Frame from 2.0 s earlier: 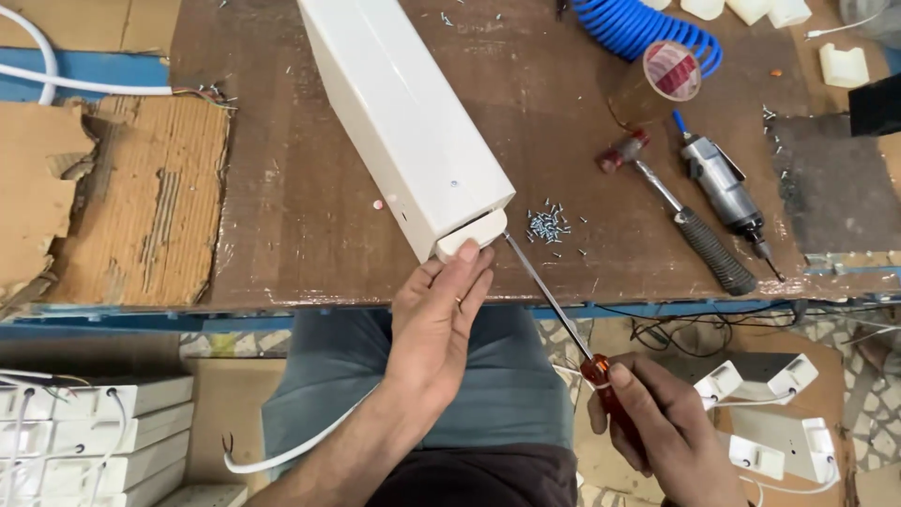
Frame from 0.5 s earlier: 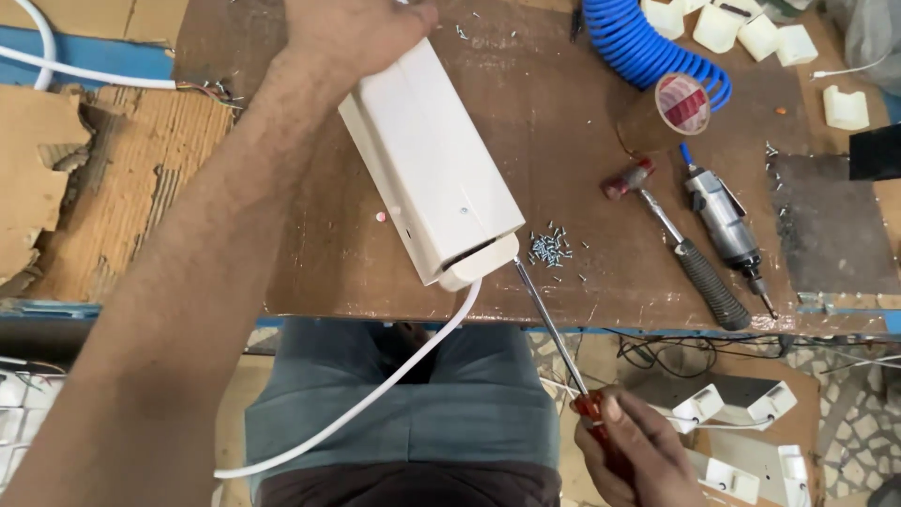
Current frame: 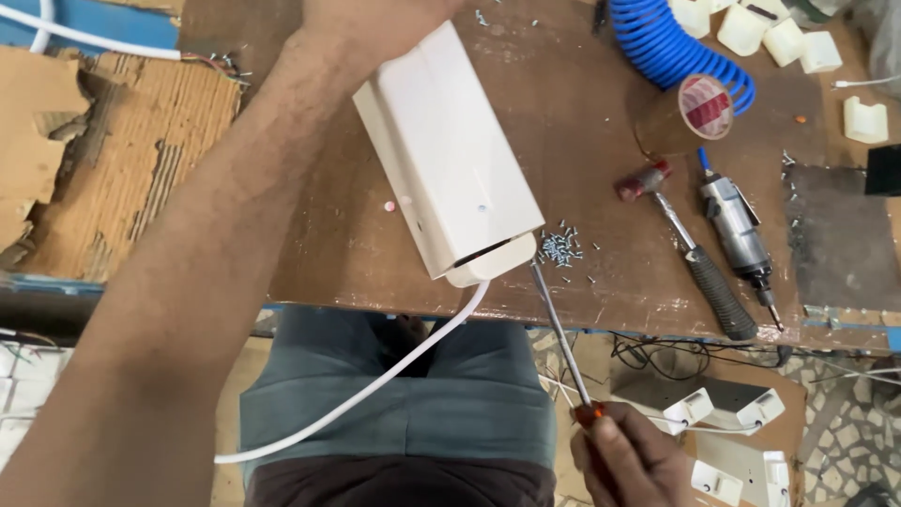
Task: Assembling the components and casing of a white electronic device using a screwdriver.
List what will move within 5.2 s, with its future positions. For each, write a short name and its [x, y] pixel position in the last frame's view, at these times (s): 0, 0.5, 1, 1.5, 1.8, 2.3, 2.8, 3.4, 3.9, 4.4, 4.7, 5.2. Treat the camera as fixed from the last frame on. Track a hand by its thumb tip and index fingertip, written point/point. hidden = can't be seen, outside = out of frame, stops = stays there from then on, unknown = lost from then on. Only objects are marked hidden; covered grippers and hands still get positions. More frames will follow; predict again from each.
red-handled screwdriver: [583, 396] [593, 386] [598, 395] [607, 399] [603, 391] [597, 389] [599, 390] stops
right hand: [605, 421]/[592, 414] [596, 420]/[603, 397] [596, 430]/[617, 396] [605, 434]/[630, 403] [600, 425]/[625, 395] [594, 423]/[614, 390] [600, 424]/[620, 392] [604, 420]/[617, 386] [605, 417]/[629, 384] [610, 418]/[613, 403] stops

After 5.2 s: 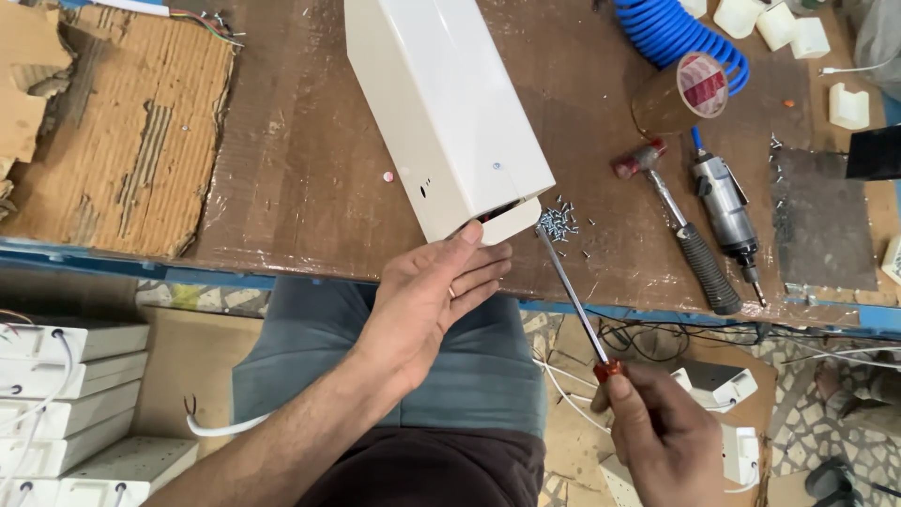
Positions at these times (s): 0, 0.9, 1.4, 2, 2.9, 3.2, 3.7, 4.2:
white plastic end cap: [508, 223] [499, 219] [492, 218] stops
red-handled screwdriver: [601, 356] [606, 373] [617, 373] [584, 394] [545, 387] [526, 376] stops
small metal screw: hidden hidden [570, 261] [523, 263] [475, 276] [447, 240] [467, 246] hidden
left hand: [465, 232]/[494, 241] [459, 233]/[489, 236] [454, 273]/[483, 276] [505, 269]/[514, 252] [466, 271]/[480, 269] [443, 258]/[463, 247] [439, 252]/[462, 242] [441, 244]/[471, 237]
right hand: [618, 387]/[616, 376] [613, 403]/[620, 389] [619, 395]/[624, 394] [591, 430]/[592, 417] [551, 416]/[561, 395] [532, 404]/[536, 386] stops

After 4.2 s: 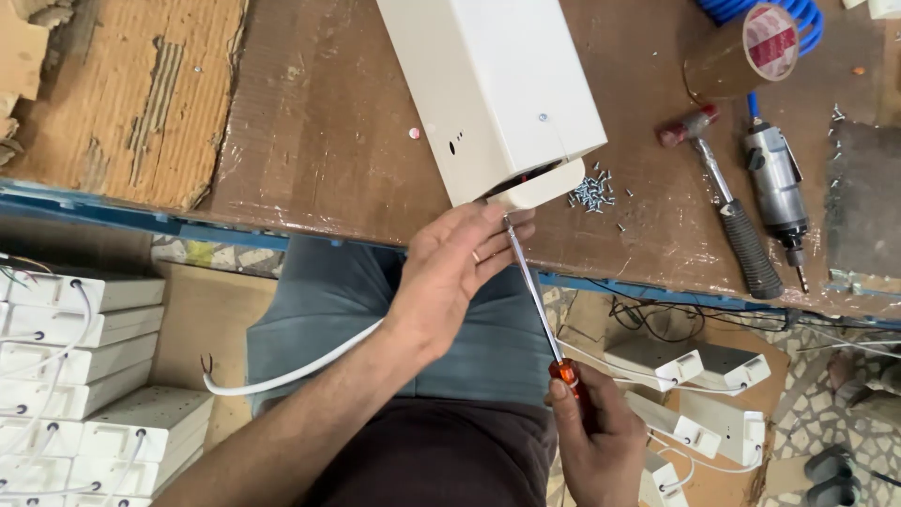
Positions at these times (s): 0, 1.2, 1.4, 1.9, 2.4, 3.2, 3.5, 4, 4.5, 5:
red-handled screwdriver: [556, 355] [556, 350] [547, 343] [568, 341] [575, 333] [609, 347] [594, 354] [575, 362] [574, 361] [556, 366]
small metal screw: hidden [372, 156] [378, 157] [394, 161] [394, 161] hidden hidden [487, 246] [485, 253] hidden
left hand: [486, 211]/[516, 206] [383, 164]/[376, 141] [413, 192]/[393, 151] [515, 284]/[479, 193] [521, 300]/[483, 203] [391, 185]/[401, 162] [404, 176]/[400, 172] [464, 238]/[474, 226] [475, 245]/[481, 243] [464, 263]/[465, 256]
right hand: [557, 385]/[569, 368] [561, 379]/[566, 359] [550, 373]/[552, 356] [566, 372]/[585, 350] [597, 352]/[573, 365] [608, 382]/[634, 352] [594, 385]/[618, 357] [579, 389]/[598, 365] [578, 390]/[597, 366] [574, 397]/[577, 377]

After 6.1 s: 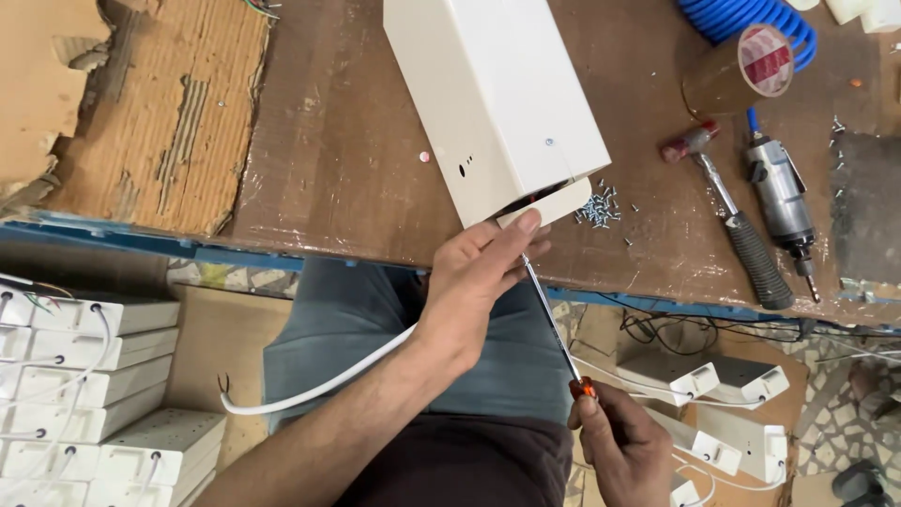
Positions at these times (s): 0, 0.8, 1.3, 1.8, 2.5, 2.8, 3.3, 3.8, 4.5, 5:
red-handled screwdriver: [576, 375] [582, 362] [584, 363] [570, 374] [560, 372] [552, 364] [548, 364] [541, 367] [536, 369] [533, 369]
small metal screw: hidden hidden hidden hidden [515, 233] [502, 228] [500, 231] [495, 229] stops
left hand: [522, 225]/[536, 241] [535, 228]/[531, 233] [545, 225]/[542, 231] [543, 283]/[561, 291] [534, 271]/[551, 278] [524, 262]/[540, 275] [534, 267]/[545, 284] [526, 260]/[535, 279] [514, 255]/[527, 266] [510, 249]/[522, 262]
right hand: [587, 402]/[578, 392] [582, 398]/[602, 368] [589, 396]/[602, 368] [603, 421]/[584, 395] [586, 434]/[577, 415] [570, 428]/[575, 397] [585, 413]/[544, 426] [565, 402]/[544, 426] [536, 419]/[543, 396] [553, 415]/[542, 406]

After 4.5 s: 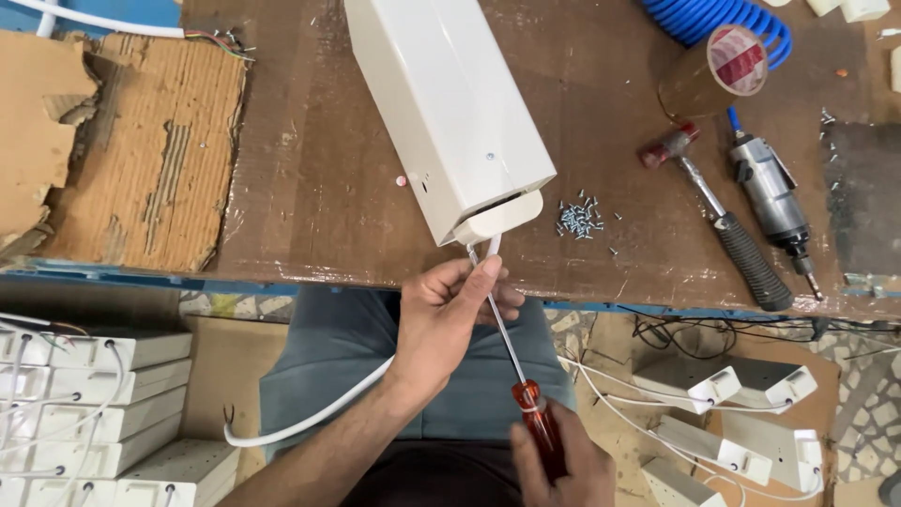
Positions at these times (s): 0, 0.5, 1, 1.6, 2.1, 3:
red-handled screwdriver: [521, 379] [519, 379] [524, 382] [520, 377] [508, 380] [568, 373]
left hand: [488, 266]/[506, 276] [484, 261]/[500, 273] [485, 254]/[502, 267] [483, 254]/[499, 264] [473, 251]/[489, 259] [541, 256]/[568, 259]
right hand: [519, 430]/[531, 406] [539, 425]/[531, 417] [557, 416]/[518, 433] [551, 403]/[514, 407] [527, 418]/[506, 405] [582, 417]/[572, 394]

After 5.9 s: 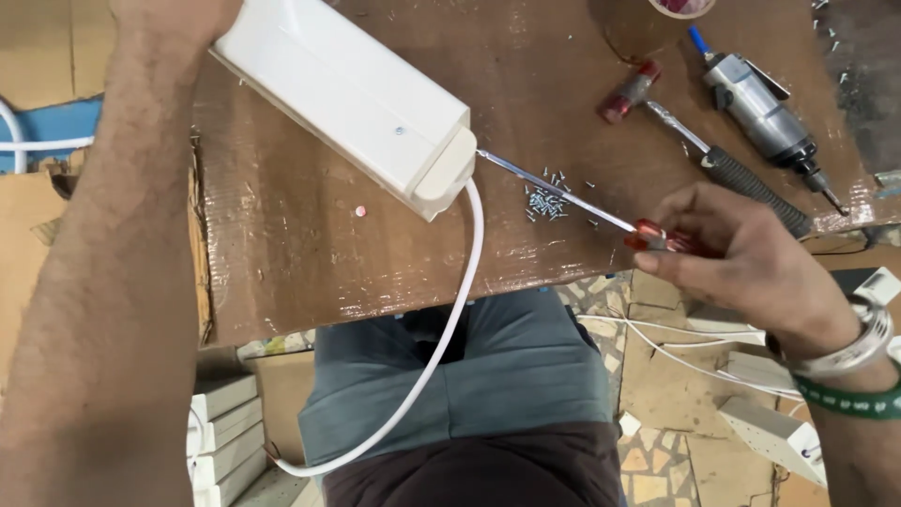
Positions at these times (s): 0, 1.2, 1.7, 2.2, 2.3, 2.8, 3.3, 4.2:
white rectangular device casing: [342, 96] hidden hidden [376, 94] [390, 92] [370, 75] [367, 64] [362, 84]
white plastic end cap: [448, 168] hidden hidden [474, 164] [486, 161] [471, 154] [468, 144] [460, 156]
red-handled screwdriver: [626, 227] [638, 240] [636, 246] [630, 250] [627, 253] [602, 244] [609, 242] [603, 262]
right hand: [648, 263]/[655, 241] [667, 253]/[660, 263] [651, 280]/[660, 260] [647, 289]/[649, 251] [641, 285]/[658, 247] [619, 276]/[630, 246] [631, 269]/[625, 254] [631, 283]/[611, 265]

